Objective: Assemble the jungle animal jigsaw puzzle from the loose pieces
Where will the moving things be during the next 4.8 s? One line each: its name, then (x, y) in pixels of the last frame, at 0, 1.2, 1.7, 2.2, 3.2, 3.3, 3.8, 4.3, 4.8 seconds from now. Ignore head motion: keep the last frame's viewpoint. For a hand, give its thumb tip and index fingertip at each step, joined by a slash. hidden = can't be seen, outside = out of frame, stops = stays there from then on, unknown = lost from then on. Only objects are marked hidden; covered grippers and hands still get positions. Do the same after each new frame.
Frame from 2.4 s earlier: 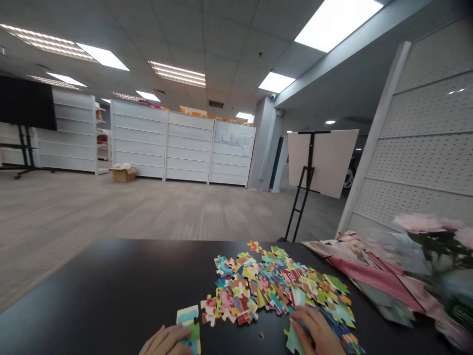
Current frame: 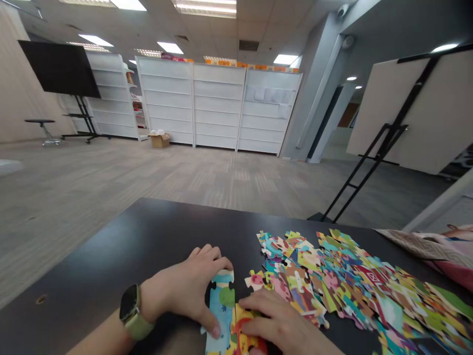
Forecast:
yellow and orange lion puzzle piece: (246, 332) hidden hidden (227, 334) stops
light blue puzzle strip: (221, 310) (222, 295) (223, 293) (225, 287) stops
left hand: (218, 338)/(231, 276) (224, 314)/(228, 262) (225, 312)/(229, 262) (228, 322)/(233, 261) (212, 300)/(228, 253) (210, 290)/(226, 251) (220, 297)/(234, 260) (224, 300)/(237, 265) (225, 297)/(240, 266)

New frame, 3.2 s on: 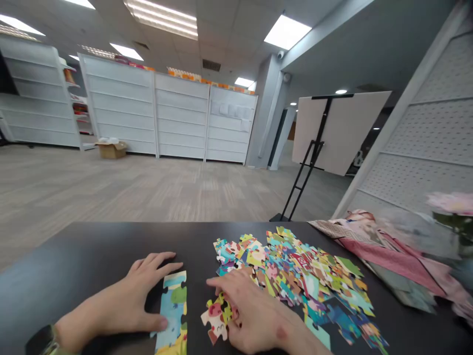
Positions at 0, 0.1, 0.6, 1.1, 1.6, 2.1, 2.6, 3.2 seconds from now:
left hand: (160, 322)/(181, 267) (159, 312)/(180, 265) (168, 317)/(187, 272) (173, 318)/(190, 277) (174, 314)/(192, 277) (178, 304)/(191, 275) (174, 332)/(192, 278) (174, 314)/(191, 272)
right hand: (233, 332)/(208, 284) (232, 313)/(215, 272) (257, 252)/(251, 251) (263, 267)/(252, 260) (243, 286)/(236, 272) (240, 272)/(228, 268) (253, 262)/(252, 263) (236, 260)/(237, 256)

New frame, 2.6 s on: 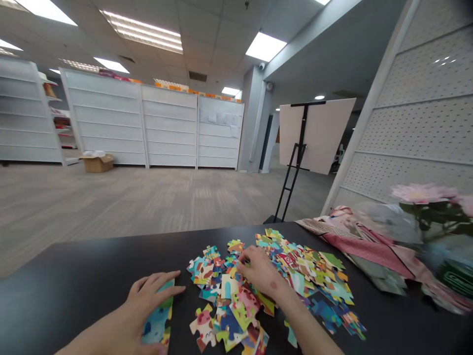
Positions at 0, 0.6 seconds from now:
left hand: (163, 344)/(181, 288) (161, 325)/(179, 282)
right hand: (241, 265)/(240, 266) (221, 264)/(223, 260)

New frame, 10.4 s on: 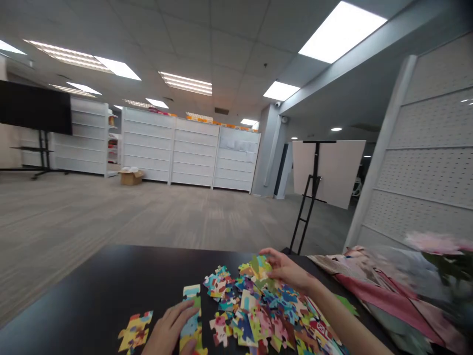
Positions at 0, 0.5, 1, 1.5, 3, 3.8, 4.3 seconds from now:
green puzzle piece: (260, 268) (153, 336) outside hidden outside (182, 333) (176, 339)
cream puzzle piece with green and blue patches: hidden (192, 332) (188, 338) (189, 333) (145, 331) (144, 351) (148, 351)
left hand: (195, 329)/(200, 302) (161, 337)/(155, 323) (160, 348)/(156, 333) unknown
right hand: (263, 276)/(257, 258) (193, 333)/(190, 299) (195, 330)/(189, 310) (192, 323)/(199, 309) outside (186, 317)/(183, 313) (179, 326)/(178, 317)

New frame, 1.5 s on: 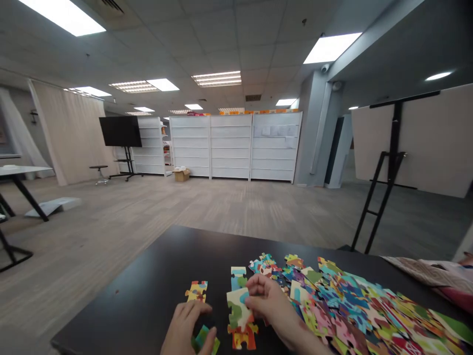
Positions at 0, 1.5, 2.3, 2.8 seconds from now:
green puzzle piece: hidden outside (233, 306) (228, 311)
cream puzzle piece with green and blue patches: (239, 309) (203, 297) (204, 312) (207, 312)
right hand: (241, 301)/(247, 290) outside/(205, 350) (235, 294)/(232, 289) (230, 300)/(229, 293)

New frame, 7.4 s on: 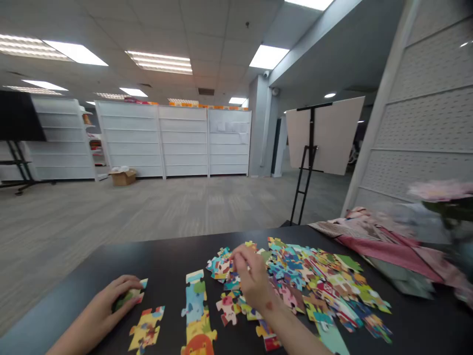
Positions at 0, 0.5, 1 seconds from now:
right hand: (236, 255)/(230, 270) (234, 261)/(231, 254) (250, 252)/(255, 250)

